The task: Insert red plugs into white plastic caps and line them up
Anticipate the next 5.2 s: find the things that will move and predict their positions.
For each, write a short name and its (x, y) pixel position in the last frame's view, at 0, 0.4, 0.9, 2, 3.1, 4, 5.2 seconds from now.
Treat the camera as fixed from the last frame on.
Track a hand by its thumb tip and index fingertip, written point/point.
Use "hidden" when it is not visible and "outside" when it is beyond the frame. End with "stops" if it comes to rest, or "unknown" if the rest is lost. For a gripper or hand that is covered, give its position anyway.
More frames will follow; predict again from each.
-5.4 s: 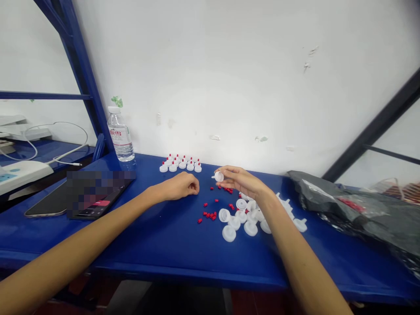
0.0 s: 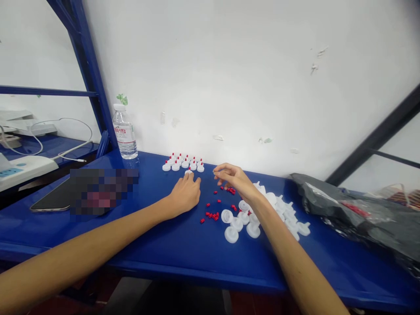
white plastic spout cap: (189, 173) (185, 167) hidden hidden (167, 156) hidden hidden
left hand: (200, 187)/(200, 182) (196, 182)/(196, 176) (175, 176)/(172, 172) (172, 165)/(167, 150) (168, 138)/(172, 147) (173, 136)/(178, 138) (220, 182)/(219, 184)
right hand: (216, 173)/(215, 172) (214, 174)/(214, 173) (214, 174)/(214, 173) (214, 176)/(212, 175) (213, 175)/(212, 175) (226, 167)/(224, 166) (234, 184)/(227, 179)

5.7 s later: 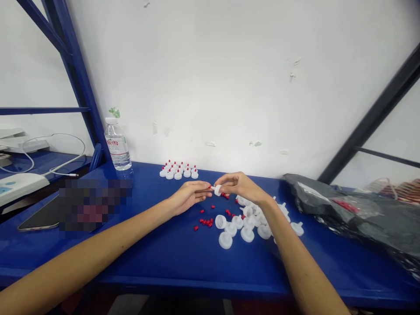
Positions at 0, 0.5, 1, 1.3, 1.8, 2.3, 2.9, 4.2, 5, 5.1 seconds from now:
white plastic spout cap: (217, 190) (216, 185) (213, 184) (213, 185) (212, 186) (198, 187) (195, 183) (194, 174) stops
small red plug: (212, 188) (209, 180) (208, 179) (208, 180) (209, 181) (199, 181) (194, 180) (195, 166) stops
white plastic spout cap: hidden hidden hidden hidden hidden hidden hidden (239, 186) (227, 179) (222, 178)
small red plug: hidden hidden hidden hidden hidden hidden hidden (203, 210) (207, 190) (208, 188)
left hand: (211, 186)/(212, 187) (215, 184)/(212, 179) (216, 188)/(211, 179) (216, 187)/(212, 181) (215, 188)/(211, 179) (200, 190)/(204, 180) (203, 196)/(207, 193) (208, 204)/(205, 205) (209, 187)/(210, 189) (209, 184)/(209, 186)
right hand: (219, 191)/(215, 187) (218, 185)/(216, 181) (214, 186)/(213, 181) (214, 188)/(213, 182) (213, 188)/(213, 183) (215, 186)/(212, 182) (215, 185)/(212, 185) (233, 184)/(237, 186) (226, 175)/(229, 180) (220, 174)/(224, 180)

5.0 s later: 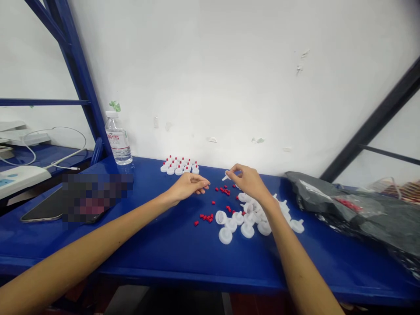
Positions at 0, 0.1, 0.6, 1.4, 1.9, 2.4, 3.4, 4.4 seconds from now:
white plastic spout cap: (228, 175) (223, 174) (215, 174) (216, 176) (214, 180) (210, 181) (206, 187) hidden
small red plug: (208, 186) (209, 183) (209, 181) (208, 176) (206, 176) hidden hidden hidden
left hand: (210, 183)/(211, 185) (210, 180)/(210, 182) (208, 178)/(208, 179) (206, 174)/(206, 175) (207, 173)/(207, 174) (210, 173)/(214, 179) (213, 184)/(213, 191) (212, 196)/(212, 198)
right hand: (227, 172)/(231, 177) (222, 170)/(226, 177) (215, 176)/(215, 169) (214, 181)/(215, 173) (212, 185)/(213, 176) (211, 184)/(212, 176) (207, 193)/(206, 181) (215, 182)/(215, 163)

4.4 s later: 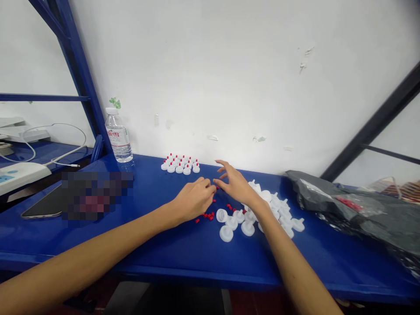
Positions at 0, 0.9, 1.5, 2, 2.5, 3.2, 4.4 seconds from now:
white plastic spout cap: hidden hidden hidden (240, 183) (240, 187) (224, 188) (219, 192)
small red plug: hidden hidden hidden (212, 200) (209, 190) (211, 183) (215, 185)
left hand: (212, 194)/(212, 196) (210, 190)/(212, 182) (209, 188)/(209, 182) (215, 201)/(216, 200) (211, 193)/(214, 194) (210, 183)/(216, 182) (218, 183)/(217, 182)
right hand: (216, 181)/(215, 162) (215, 183)/(212, 168) (218, 180)/(214, 174) (239, 182)/(244, 185) (237, 183)/(241, 185) (216, 176)/(218, 179) (215, 175)/(211, 178)

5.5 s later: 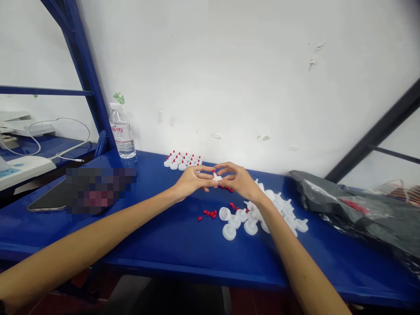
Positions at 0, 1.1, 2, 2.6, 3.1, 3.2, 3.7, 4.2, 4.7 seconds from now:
white plastic spout cap: (217, 179) hidden (163, 169) stops
small red plug: (214, 171) hidden (162, 163) stops
white plastic spout cap: hidden hidden (243, 182) (238, 177) (228, 172) (225, 174) (220, 185) (221, 182) (220, 181)
small red plug: hidden hidden hidden (216, 188) (214, 175) (213, 174) (213, 182) (215, 179) hidden
left hand: (220, 184)/(215, 171) (163, 166)/(167, 155) (209, 182)/(213, 178) (217, 191)/(218, 190) (214, 176)/(216, 176) (215, 175)/(215, 176) (217, 177)/(212, 176) (218, 178)/(214, 178) (219, 175)/(223, 179)
right hand: (216, 183)/(215, 169) (221, 180)/(217, 169) (245, 172)/(243, 169) (241, 173)/(238, 173) (231, 166)/(233, 163) (228, 167)/(229, 164) (216, 174)/(215, 167) (219, 171)/(216, 168) (221, 166)/(213, 167)

